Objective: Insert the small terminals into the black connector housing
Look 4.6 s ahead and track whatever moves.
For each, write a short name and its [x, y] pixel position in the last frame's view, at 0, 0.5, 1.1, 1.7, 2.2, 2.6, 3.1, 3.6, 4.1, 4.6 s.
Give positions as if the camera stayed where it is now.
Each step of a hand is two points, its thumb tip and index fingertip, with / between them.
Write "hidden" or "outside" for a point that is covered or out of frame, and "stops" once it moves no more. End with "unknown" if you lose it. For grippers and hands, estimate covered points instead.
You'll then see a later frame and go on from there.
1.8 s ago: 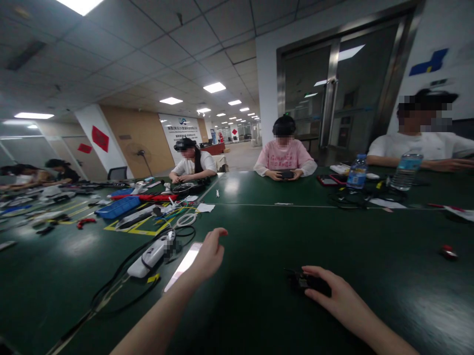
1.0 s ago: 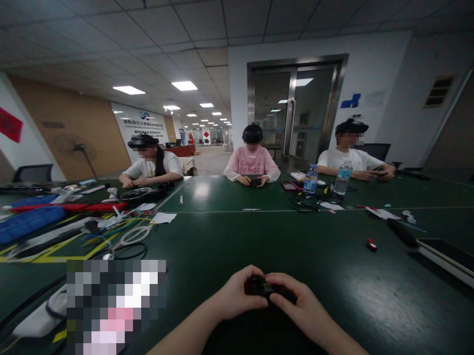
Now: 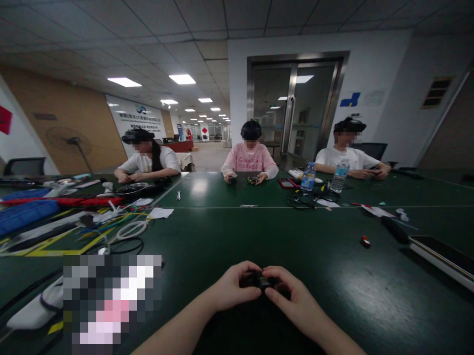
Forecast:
small terminal piece: [264, 282] [267, 274] [289, 256] [289, 257] [281, 260] [266, 276] [265, 284] [263, 280] [263, 278] [263, 275]
right hand: [268, 289]/[261, 277] [271, 278]/[266, 269] [292, 258]/[289, 249] [292, 257]/[289, 249] [283, 264]/[281, 254] [269, 283]/[264, 272] [270, 291]/[261, 282] [270, 293]/[260, 274] [271, 286]/[262, 277] [271, 285]/[264, 276]

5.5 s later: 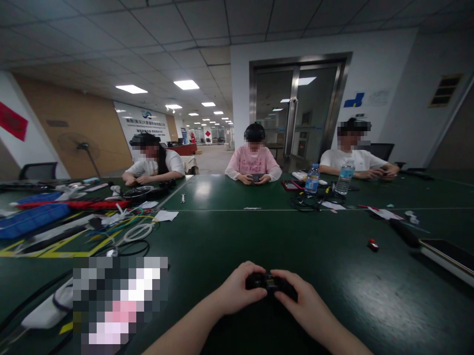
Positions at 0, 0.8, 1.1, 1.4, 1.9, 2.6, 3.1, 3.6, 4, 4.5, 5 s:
small terminal piece: [270, 283] [267, 288] [267, 290] [268, 292] [268, 291] [267, 292] [268, 289] [268, 289] [268, 287] [284, 268] [301, 259]
left hand: [265, 296]/[267, 275] [259, 304]/[262, 283] [258, 303]/[263, 283] [260, 306]/[265, 282] [261, 305]/[265, 279] [260, 301]/[265, 284] [260, 301]/[265, 284] [260, 300]/[266, 283] [260, 299]/[266, 283] [260, 300]/[265, 283] [260, 298]/[267, 276]
right hand: [278, 293]/[270, 273] [277, 298]/[269, 276] [274, 300]/[266, 281] [272, 301]/[264, 288] [272, 299]/[265, 288] [272, 298]/[265, 287] [272, 298]/[265, 284] [272, 296]/[266, 286] [272, 293]/[266, 284] [285, 274]/[282, 266] [299, 263]/[300, 254]

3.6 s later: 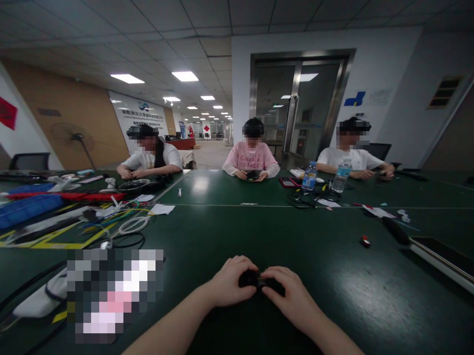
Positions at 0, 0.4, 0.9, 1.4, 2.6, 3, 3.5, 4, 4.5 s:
small terminal piece: [261, 282] [262, 280] [278, 262] [294, 254] [289, 256] [277, 263] [261, 282] stops
left hand: [253, 292]/[260, 276] [254, 291]/[259, 276] [253, 292]/[259, 276] [254, 290]/[261, 269] [253, 291]/[260, 274] [254, 291]/[261, 273] [254, 292]/[261, 274] [254, 293]/[261, 277] [252, 285]/[257, 265]
right hand: [265, 289]/[260, 279] [265, 286]/[260, 277] [278, 268]/[276, 260] [293, 257]/[294, 249] [290, 260]/[288, 250] [278, 269]/[276, 258] [265, 290]/[256, 281] [268, 293]/[258, 269] [267, 288]/[258, 273]

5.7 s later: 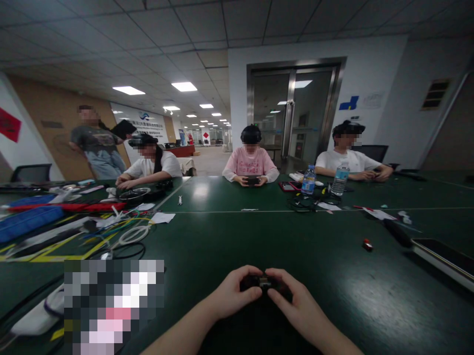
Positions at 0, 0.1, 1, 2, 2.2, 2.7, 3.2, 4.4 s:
left hand: [261, 293]/[264, 275] [261, 294]/[263, 275] [261, 300]/[263, 270] [261, 301]/[263, 279] stops
right hand: [270, 290]/[263, 274] [269, 289]/[264, 273] [268, 290]/[262, 281] [268, 292]/[262, 280] [268, 292]/[262, 281] [268, 293]/[261, 282] stops

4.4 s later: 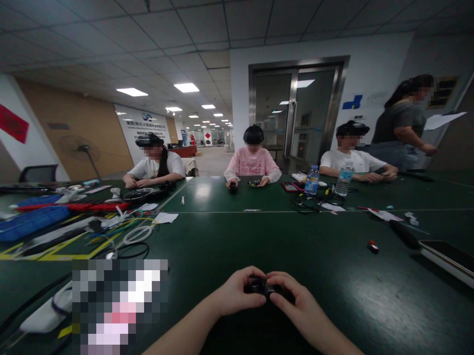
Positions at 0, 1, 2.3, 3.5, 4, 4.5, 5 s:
small terminal piece: [269, 289] [301, 261] [291, 264] [268, 288] [269, 286] [270, 286] [269, 292]
right hand: [271, 294]/[265, 287] [305, 259]/[299, 252] [294, 265]/[291, 255] [275, 301]/[265, 280] [276, 294]/[267, 278] [275, 295]/[268, 278] [276, 300]/[267, 285]

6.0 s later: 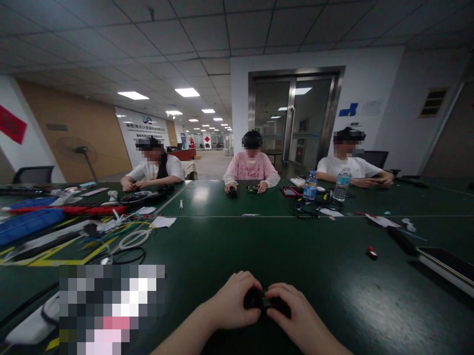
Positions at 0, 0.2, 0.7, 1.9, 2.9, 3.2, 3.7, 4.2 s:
black connector housing: [258, 300] [257, 298] [257, 298] [256, 290] [256, 283] [259, 289] stops
small terminal piece: [266, 302] [266, 300] [266, 300] [294, 270] [304, 268] [303, 267] [300, 266] [299, 267]
left hand: [257, 315]/[263, 295] [258, 314]/[262, 294] [257, 314]/[262, 292] [254, 306]/[259, 287] [257, 299]/[260, 279] [261, 306]/[265, 283] stops
right hand: [271, 310]/[264, 299] [271, 307]/[264, 298] [271, 307]/[264, 298] [295, 273]/[291, 262] [307, 268]/[301, 260] [304, 268]/[300, 259] [302, 270]/[298, 259] [300, 271]/[297, 261]

